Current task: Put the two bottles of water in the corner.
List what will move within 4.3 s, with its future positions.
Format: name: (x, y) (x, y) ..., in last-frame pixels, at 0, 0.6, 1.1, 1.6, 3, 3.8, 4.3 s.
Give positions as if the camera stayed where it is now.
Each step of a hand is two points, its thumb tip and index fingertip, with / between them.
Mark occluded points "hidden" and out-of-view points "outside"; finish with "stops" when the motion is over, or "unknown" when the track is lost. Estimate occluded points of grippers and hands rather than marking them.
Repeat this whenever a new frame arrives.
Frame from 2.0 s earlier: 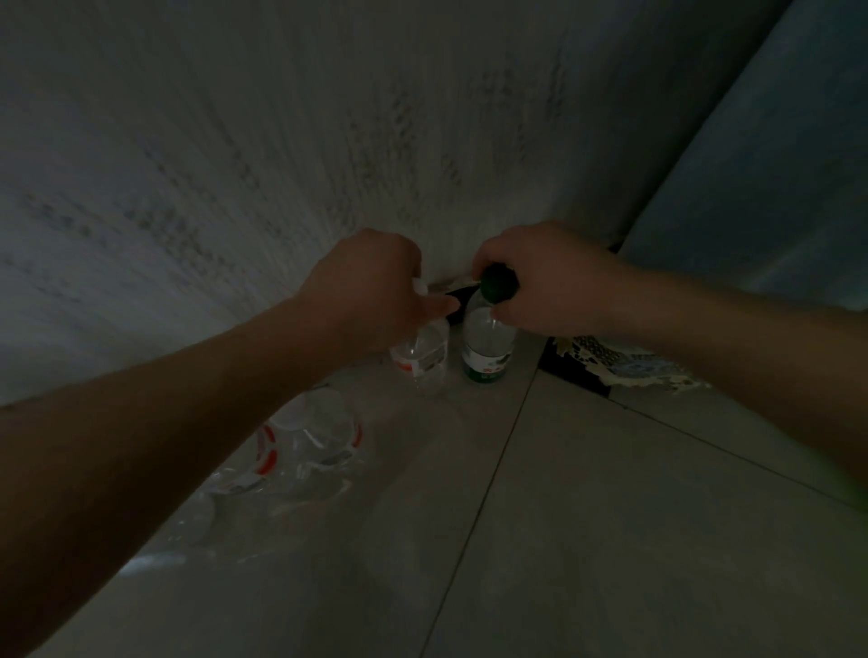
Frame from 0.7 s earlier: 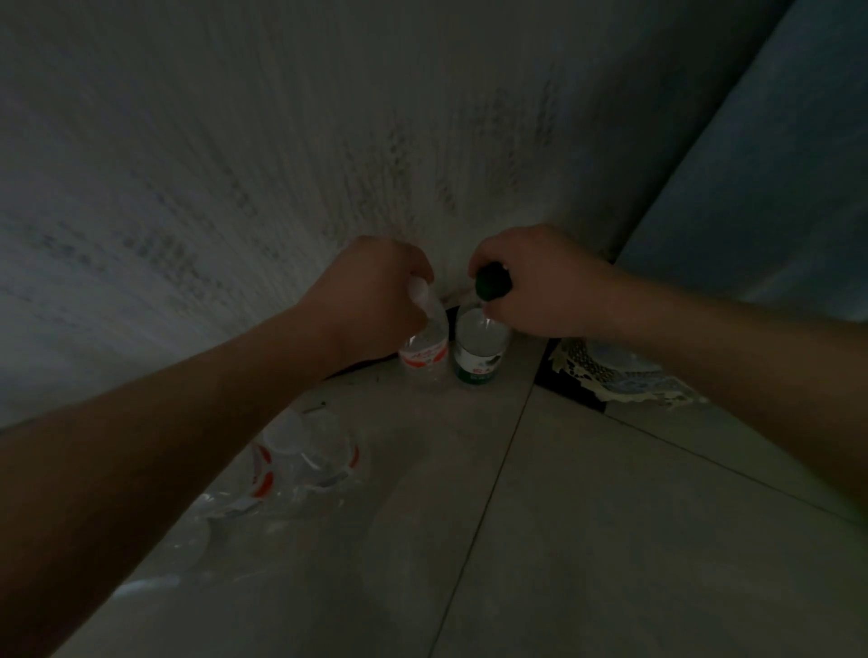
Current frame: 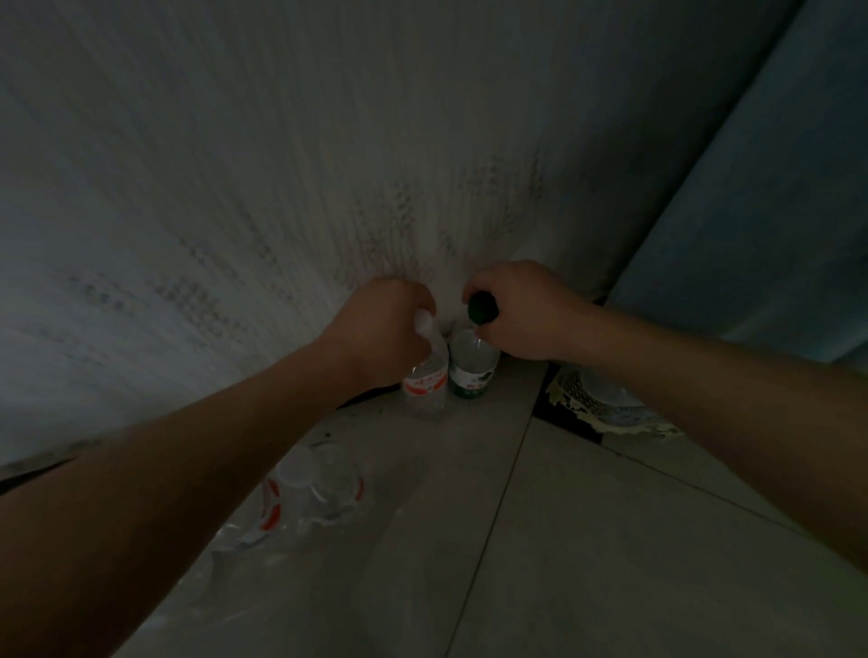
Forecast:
green-capped water bottle: (473, 355) (471, 354) (472, 355) (474, 354) (467, 337) stops
white-capped water bottle with red label: (426, 369) (421, 367) (424, 370) (426, 370) hidden (253, 439) (253, 439)
white-capped water bottle with red label: (325, 482) (325, 482) (325, 482) (325, 482) (325, 482) (322, 492) (335, 457)
white-capped water bottle with red label: (252, 513) (252, 513) (252, 513) (252, 513) (252, 513) (240, 517) (249, 476)
left hand: (420, 335)/(425, 314) (422, 328)/(433, 304) (428, 337)/(435, 313) (433, 335)/(439, 302) (278, 387)/(268, 325) (222, 502)/(194, 476) (220, 469)/(228, 434)
right hand: (476, 329)/(464, 297) (469, 323)/(461, 299) (469, 323)/(459, 292) (468, 325)/(461, 285) (319, 420)/(290, 342) (291, 472)/(277, 472) (306, 439)/(297, 415)

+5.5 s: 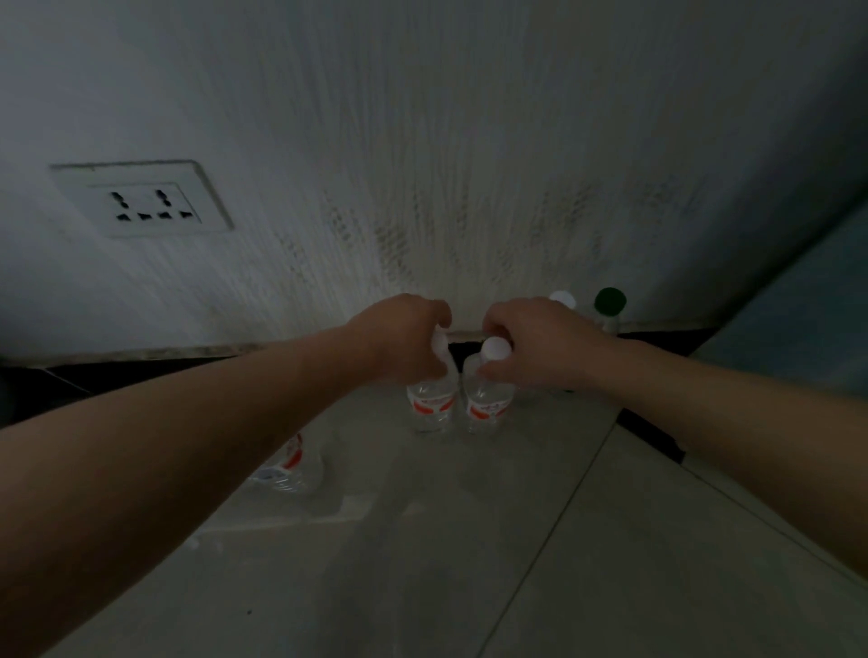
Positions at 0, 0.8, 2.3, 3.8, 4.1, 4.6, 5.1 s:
white-capped water bottle with red label: (488, 389) (488, 386) (488, 391) (493, 349) stops
white-capped water bottle with red label: (433, 388) (424, 385) (426, 397) (445, 359) (448, 351) stops
left hand: (444, 363)/(447, 319) (437, 351)/(423, 333) (463, 355)/(425, 345) (459, 335)/(454, 309) (462, 324)/(456, 305) (461, 322)/(461, 300) (458, 335)/(460, 300)
right hand: (476, 369)/(488, 339) (490, 363)/(472, 340) (492, 363)/(475, 345) (492, 321)/(484, 295) (498, 319)/(489, 295) (498, 318)/(489, 298) (497, 324)/(486, 289)

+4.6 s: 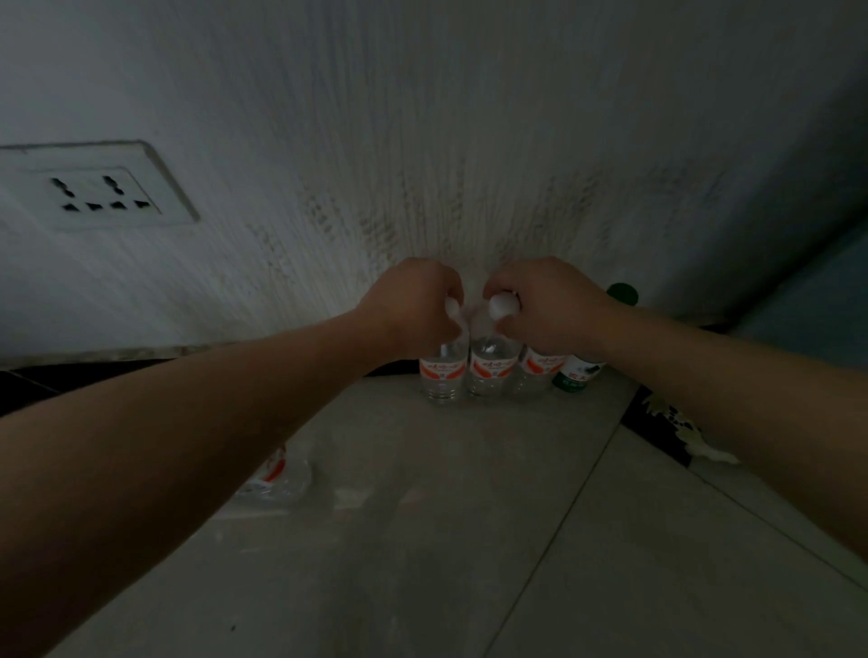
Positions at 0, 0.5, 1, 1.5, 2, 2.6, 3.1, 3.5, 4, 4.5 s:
white-capped water bottle with red label: (495, 351) (495, 353) (463, 356) stops
white-capped water bottle with red label: (443, 355) (443, 355) (408, 374) stops
white-capped water bottle with red label: (269, 472) (269, 472) (269, 472) (269, 472) (269, 472) (248, 462) (253, 447) (300, 413) (357, 402) (366, 408)
white-capped water bottle with red label: (178, 464) (178, 464) (178, 464) (178, 464) (178, 464) (159, 464) (165, 462) (193, 443) (271, 426) (294, 431)
left hand: (456, 322)/(456, 298) (452, 336)/(455, 297) (441, 342)/(425, 282) (367, 344)/(351, 283) (219, 367)/(201, 331) (130, 441)/(117, 409) (130, 438)/(127, 424) (149, 406)/(178, 383) (222, 396)/(264, 384) (249, 410)/(298, 391)
right hand: (497, 318)/(487, 296) (495, 324)/(483, 285) (478, 312)/(472, 269) (426, 324)/(411, 276) (299, 371)/(281, 321) (199, 476)/(156, 452) (208, 424)/(185, 426) (254, 400)/(233, 377) (320, 386)/(313, 356) (332, 389)/(328, 364)

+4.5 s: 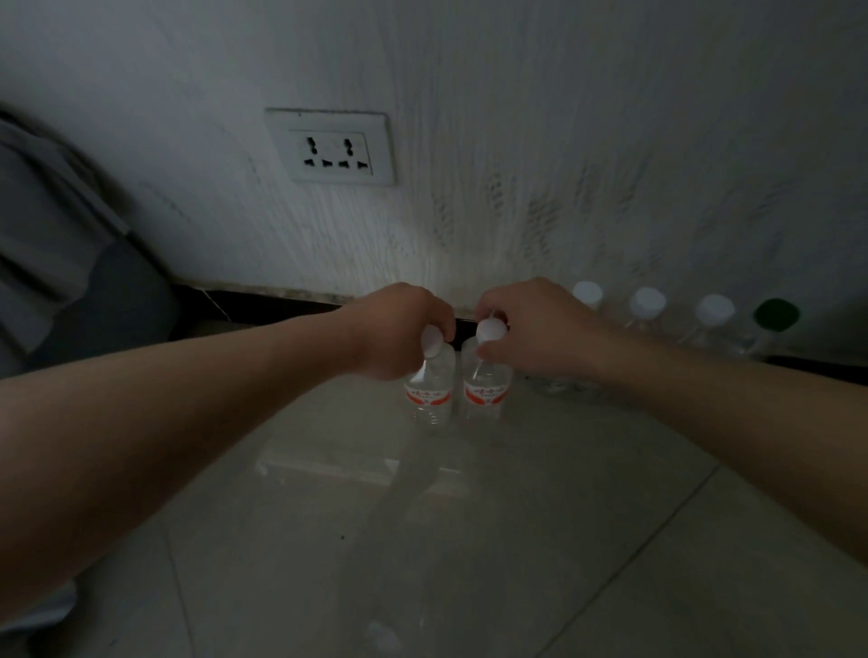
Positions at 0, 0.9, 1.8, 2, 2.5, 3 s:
white-capped water bottle with red label: (487, 376) (502, 349) (520, 338) stops
white-capped water bottle with red label: (430, 380) (451, 351) (474, 332) stops
left hand: (408, 350)/(447, 343) (449, 315)/(470, 294) (474, 296)/(495, 279) (473, 296)/(493, 277) (474, 299)/(495, 273) (474, 300)/(494, 270)
right hand: (479, 346)/(476, 325) (506, 315)/(500, 295) (523, 304)/(523, 287) (525, 302)/(522, 284) (524, 297)/(522, 274) (519, 304)/(516, 267)

